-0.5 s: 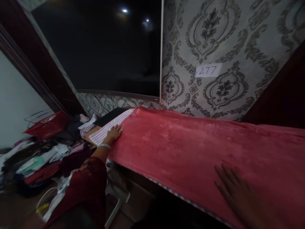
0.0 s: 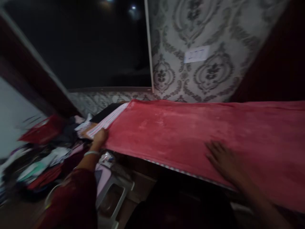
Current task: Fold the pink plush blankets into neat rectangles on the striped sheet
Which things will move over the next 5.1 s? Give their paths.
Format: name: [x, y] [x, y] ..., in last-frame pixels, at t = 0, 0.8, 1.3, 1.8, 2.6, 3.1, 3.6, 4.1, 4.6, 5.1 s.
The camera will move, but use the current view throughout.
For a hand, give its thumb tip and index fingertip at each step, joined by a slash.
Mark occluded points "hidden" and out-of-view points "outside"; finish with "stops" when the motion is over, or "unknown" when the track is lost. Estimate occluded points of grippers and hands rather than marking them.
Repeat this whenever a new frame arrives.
pink plush blanket: [191, 136] [184, 137] [184, 137] [184, 137] [194, 136] [200, 137] [209, 136] [209, 136] [209, 136] [206, 140]
right hand: [205, 153]/[204, 144] [227, 147]/[225, 135] [244, 122]/[246, 117] [286, 121]/[289, 116] outside outside unknown

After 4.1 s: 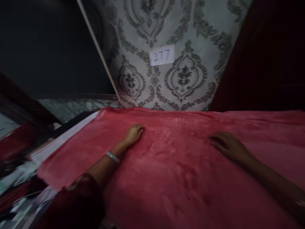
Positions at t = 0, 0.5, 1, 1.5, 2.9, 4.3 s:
pink plush blanket: [188, 160] [188, 160] [177, 163] [174, 163] [169, 157] [174, 172]
left hand: [141, 130]/[145, 129] [121, 129]/[122, 128] [121, 129]/[123, 128] [112, 125]/[113, 127] [107, 131]/[107, 132] [102, 130]/[101, 128]
right hand: [210, 141]/[207, 138] [197, 142]/[197, 141] [199, 141]/[199, 144] [206, 139]/[207, 141] [200, 147]/[199, 147] [215, 157]/[222, 159]

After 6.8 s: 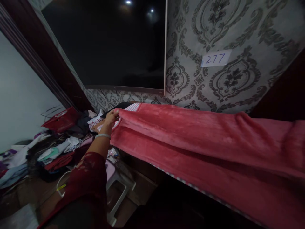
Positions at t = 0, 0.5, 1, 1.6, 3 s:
pink plush blanket: [210, 151] [214, 152] [213, 151] [219, 152] [226, 134]
left hand: [121, 111]/[118, 114] [121, 115]/[119, 118] [128, 120]/[127, 116] [144, 127]/[145, 127] [131, 81]/[127, 80]

